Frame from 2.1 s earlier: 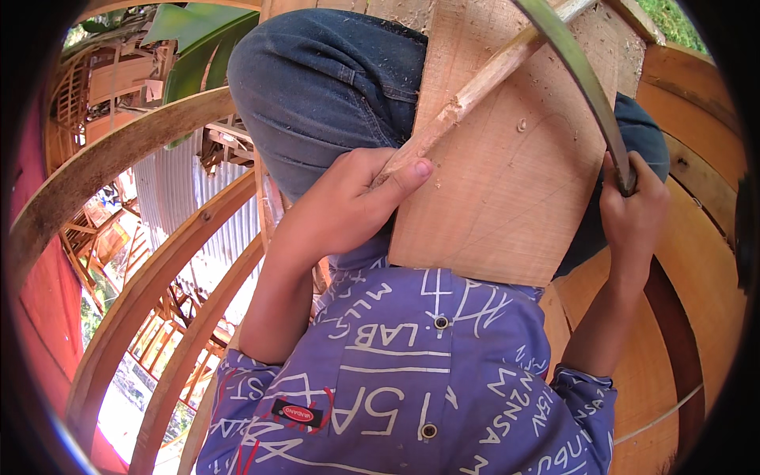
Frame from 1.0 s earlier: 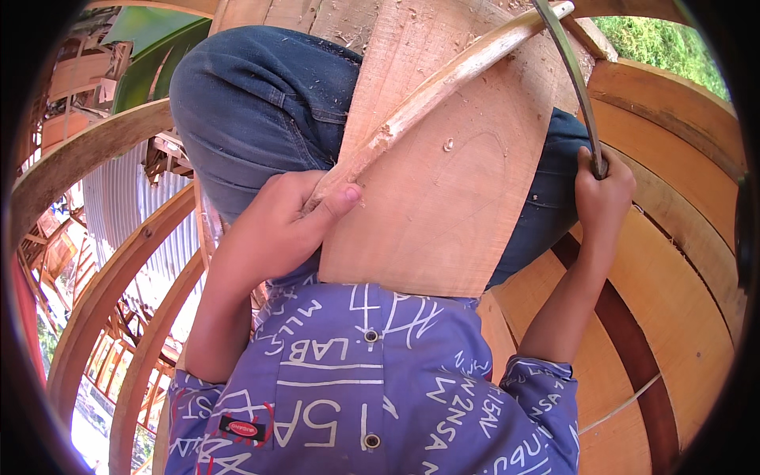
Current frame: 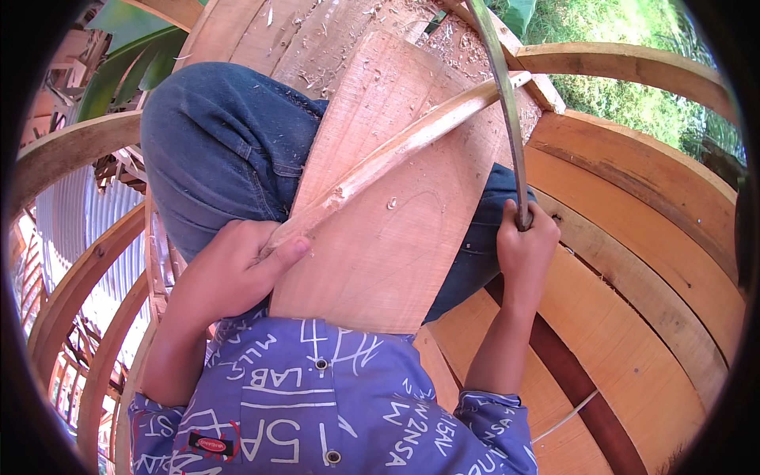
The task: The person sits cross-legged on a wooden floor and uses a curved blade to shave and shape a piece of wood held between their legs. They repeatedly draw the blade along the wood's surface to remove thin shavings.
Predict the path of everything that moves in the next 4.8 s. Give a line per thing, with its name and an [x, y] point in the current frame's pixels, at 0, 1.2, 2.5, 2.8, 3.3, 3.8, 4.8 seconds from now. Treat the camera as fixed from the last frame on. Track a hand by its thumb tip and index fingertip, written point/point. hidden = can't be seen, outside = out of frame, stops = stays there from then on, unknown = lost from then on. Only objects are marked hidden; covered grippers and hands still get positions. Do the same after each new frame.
curved steel machete: [502, 83] [461, 88] [454, 98] [350, 148] [332, 143] [330, 138] [351, 124]
carved wooden stick: [394, 151] [392, 145] [334, 164] [317, 176] [309, 175] [314, 173] [330, 169]
left hand: [305, 245]/[289, 251] [286, 249]/[271, 269] [226, 275]/[216, 302] [220, 273]/[213, 303] [228, 263]/[217, 298] [227, 262]/[218, 298] [240, 257]/[225, 295]
right hand: [511, 210]/[514, 219] [517, 215]/[522, 223] [511, 237]/[520, 242] [484, 234]/[496, 247] [473, 227]/[484, 222] [472, 229]/[482, 222] [491, 220]/[500, 212]

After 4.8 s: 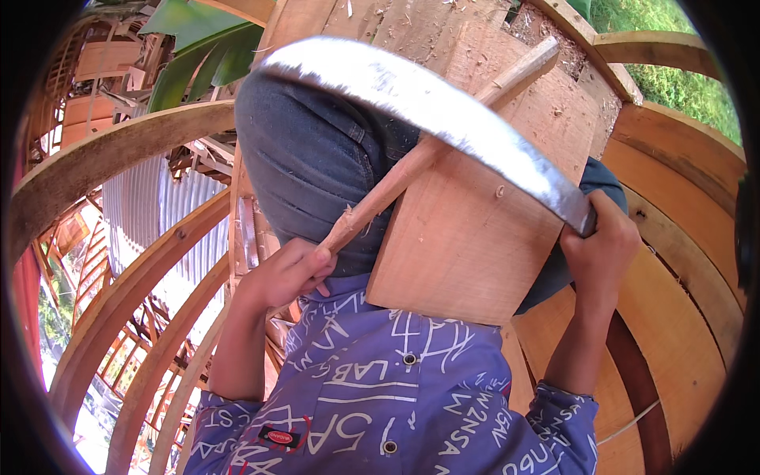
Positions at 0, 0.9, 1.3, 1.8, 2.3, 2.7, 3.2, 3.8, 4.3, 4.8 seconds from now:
curved steel machete: [439, 109] [427, 126] [464, 107] [428, 128] [600, 86] [451, 107] [559, 97] [639, 91] [459, 100] [470, 103]
carved wooden stick: [422, 156] [404, 162] [416, 144] [399, 154] [423, 144] [421, 143] [423, 138] [418, 140] [426, 144] [433, 151]
left hand: [327, 244]/[308, 281] [324, 246]/[305, 284] [312, 251]/[296, 288] [314, 249]/[297, 289] [331, 246]/[308, 286] [326, 247]/[306, 284] [325, 250]/[305, 286] [317, 247]/[301, 283] [311, 244]/[293, 284] [316, 241]/[296, 279]
right hand: [583, 213]/[593, 205] [574, 232]/[585, 231] [582, 233]/[593, 234] [566, 242]/[578, 233] [614, 232]/[621, 231] [578, 229]/[585, 222] [591, 225]/[599, 226] [634, 205]/[637, 219] [592, 205]/[601, 196] [601, 211]/[609, 197]

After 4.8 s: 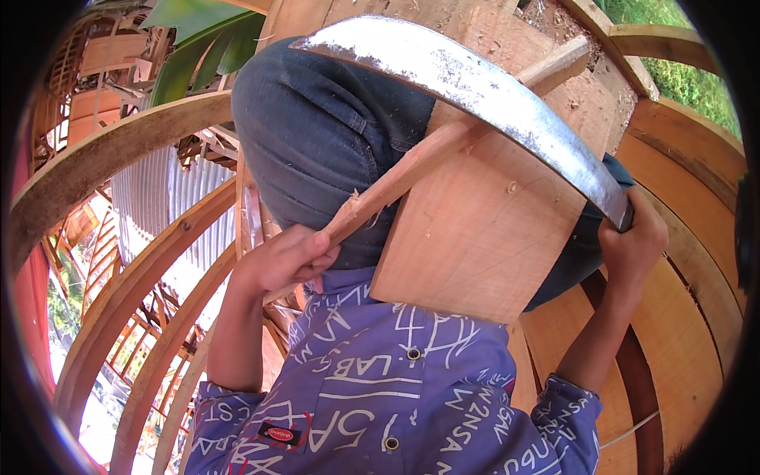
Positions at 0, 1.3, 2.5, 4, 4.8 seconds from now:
curved steel machete: [484, 93] [634, 89] [539, 89] [505, 102] [569, 94]
carved wooden stick: [445, 140] [431, 129] [448, 144] [441, 136] [446, 135]
left hand: [324, 229]/[303, 266] [308, 239]/[302, 274] [354, 255]/[330, 252] [350, 251]/[315, 260] [358, 246]/[320, 262]
right hand: [613, 211]/[622, 198] [634, 211]/[637, 223] [588, 248]/[597, 254] [597, 241]/[604, 243] [619, 226]/[624, 236]

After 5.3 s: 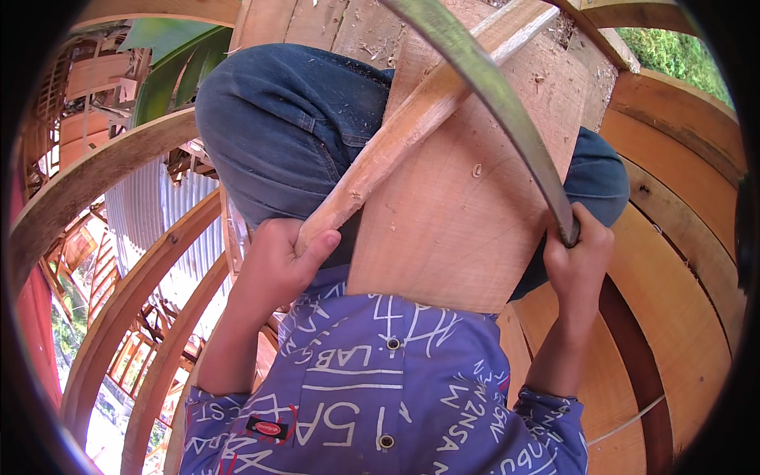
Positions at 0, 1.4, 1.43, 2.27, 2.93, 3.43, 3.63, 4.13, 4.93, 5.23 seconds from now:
curved steel machete: [489, 83] [432, 120] [434, 121] [520, 78] [419, 110] [497, 85] [546, 76] [538, 83] [518, 77] [513, 76]
carved wooden stick: [416, 119] [428, 125] [428, 125] [423, 123] [406, 131] [411, 116] [409, 116] [396, 115] [341, 109] [334, 107]
left hand: [337, 234]/[306, 257] [355, 220]/[314, 248] [356, 220]/[315, 248] [355, 218]/[320, 245] [339, 224]/[305, 252] [338, 224]/[304, 252] [335, 226]/[301, 256] [320, 229]/[287, 261] [278, 233]/[250, 265] [276, 234]/[245, 264]
right hand: [560, 221]/[569, 224] [573, 224]/[583, 221] [574, 223]/[585, 221] [580, 222]/[590, 224] [560, 230]/[566, 226] [559, 207]/[568, 211] [594, 199]/[602, 207] [585, 197]/[592, 206] [573, 203]/[584, 199] [569, 205]/[582, 195]

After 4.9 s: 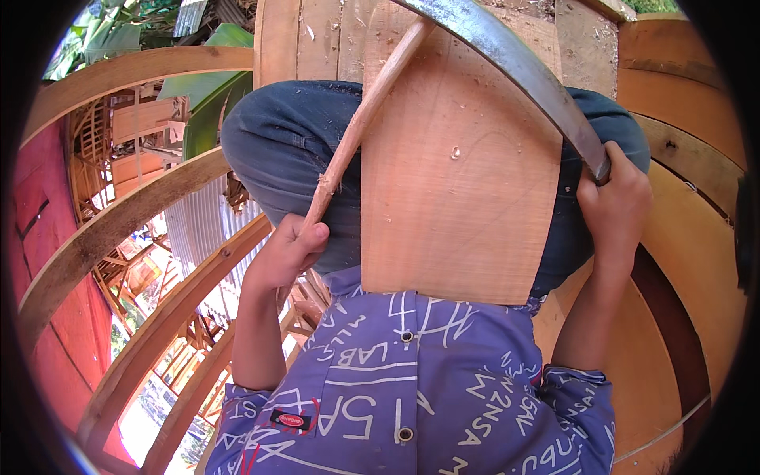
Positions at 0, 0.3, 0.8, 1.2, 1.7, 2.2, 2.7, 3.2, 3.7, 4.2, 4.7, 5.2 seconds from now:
curved steel machete: [511, 57] [506, 57] [515, 59] [532, 53] [497, 48] [411, 116] [384, 171] [370, 188] [632, 34] [425, 117] [486, 16] [404, 87]
carved wooden stick: [362, 116] [357, 116] [360, 119] [386, 117] [423, 111] [472, 88] [457, 81] [464, 79] [399, 72] [468, 70] [471, 80] [474, 71]
left hand: [320, 220]/[301, 255] [320, 223]/[297, 255] [330, 229]/[305, 260] [354, 218]/[344, 250] [385, 224]/[364, 243] [414, 267]/[376, 264] [417, 259]/[385, 259] [416, 257]/[395, 250] [388, 257]/[357, 266] [415, 266]/[378, 267] [422, 265]/[389, 265] [417, 247]/[390, 230]
right hand: [594, 167]/[604, 160] [590, 169]/[601, 156] [596, 169]/[605, 148] [598, 153]/[610, 144] [588, 175]/[597, 178] [609, 176]/[622, 190] [572, 191]/[589, 203] [557, 194]/[576, 207] [647, 172]/[653, 180] [599, 168]/[610, 187] [606, 176]/[618, 181] [578, 191]/[592, 195]

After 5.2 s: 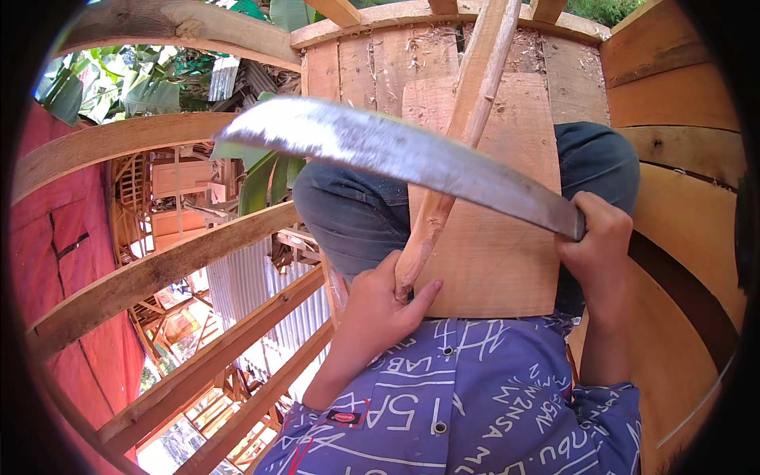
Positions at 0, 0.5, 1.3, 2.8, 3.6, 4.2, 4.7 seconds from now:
curved steel machete: [410, 154] [420, 205] [420, 201] [434, 115] [394, 173] [430, 96] [398, 168]
carved wooden stick: [463, 131] [478, 139] [488, 152] [452, 167] [435, 135] [449, 156] [453, 133]
left hand: [434, 286]/[411, 275] [433, 285]/[404, 276] [443, 280]/[424, 260] [435, 307]/[409, 299] [415, 296]/[390, 288] [429, 305]/[411, 278] [427, 317]/[410, 283]
right hand: [570, 214]/[582, 214] [573, 188]/[589, 202] [580, 203]/[593, 213] [589, 194]/[600, 194] [578, 192]/[592, 192] [590, 190]/[602, 186] [584, 192]/[595, 191]

